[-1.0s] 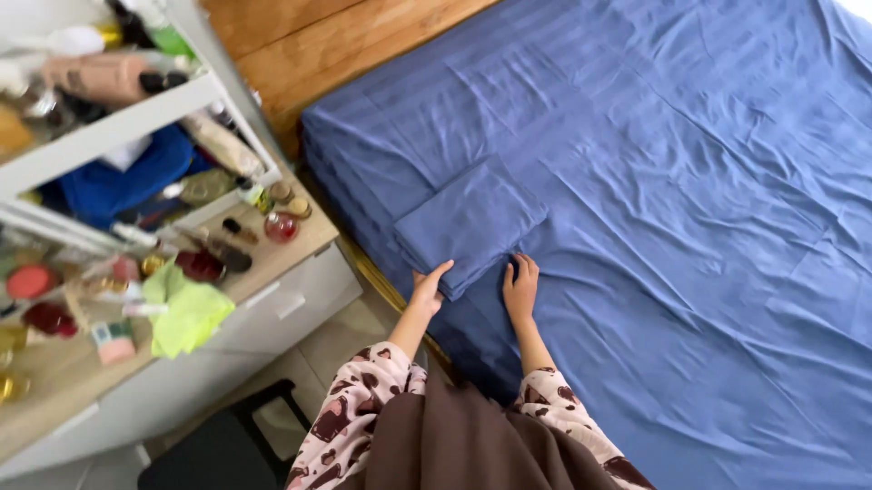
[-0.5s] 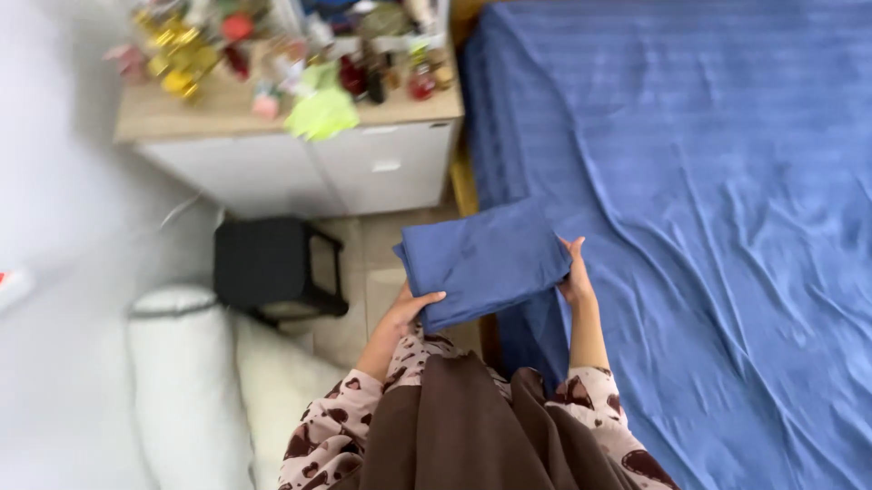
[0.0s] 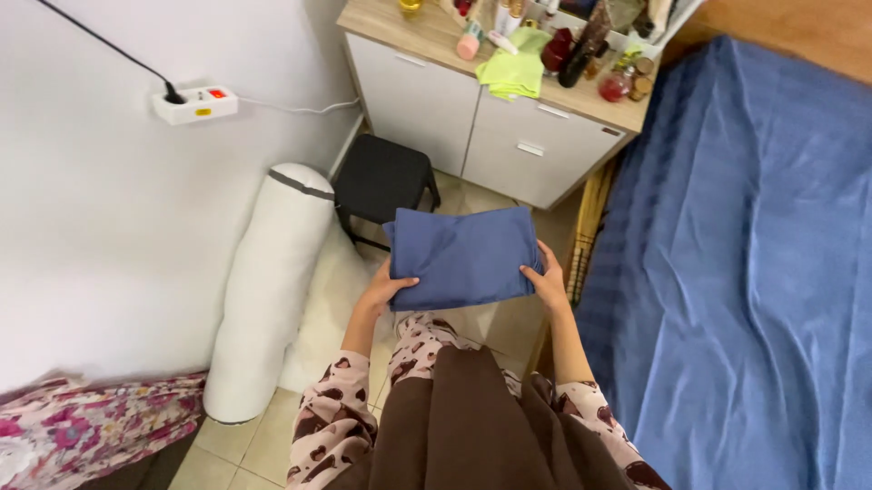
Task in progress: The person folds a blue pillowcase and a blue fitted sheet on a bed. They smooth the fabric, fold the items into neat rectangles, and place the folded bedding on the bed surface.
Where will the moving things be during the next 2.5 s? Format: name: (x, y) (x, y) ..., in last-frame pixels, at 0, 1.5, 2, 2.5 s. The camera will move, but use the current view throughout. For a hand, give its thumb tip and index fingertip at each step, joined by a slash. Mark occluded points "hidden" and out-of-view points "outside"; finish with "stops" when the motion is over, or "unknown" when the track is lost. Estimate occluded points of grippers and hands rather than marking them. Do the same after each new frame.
folded blue pillowcase: (462, 257) (341, 205) (341, 205) hidden
left hand: (417, 283)/(405, 250) (471, 252)/(477, 245) (561, 216)/(566, 216) (655, 99)/(654, 91)
right hand: (520, 269)/(533, 240) (639, 294)/(647, 288) (680, 289)/(714, 288) (667, 300)/(697, 299)

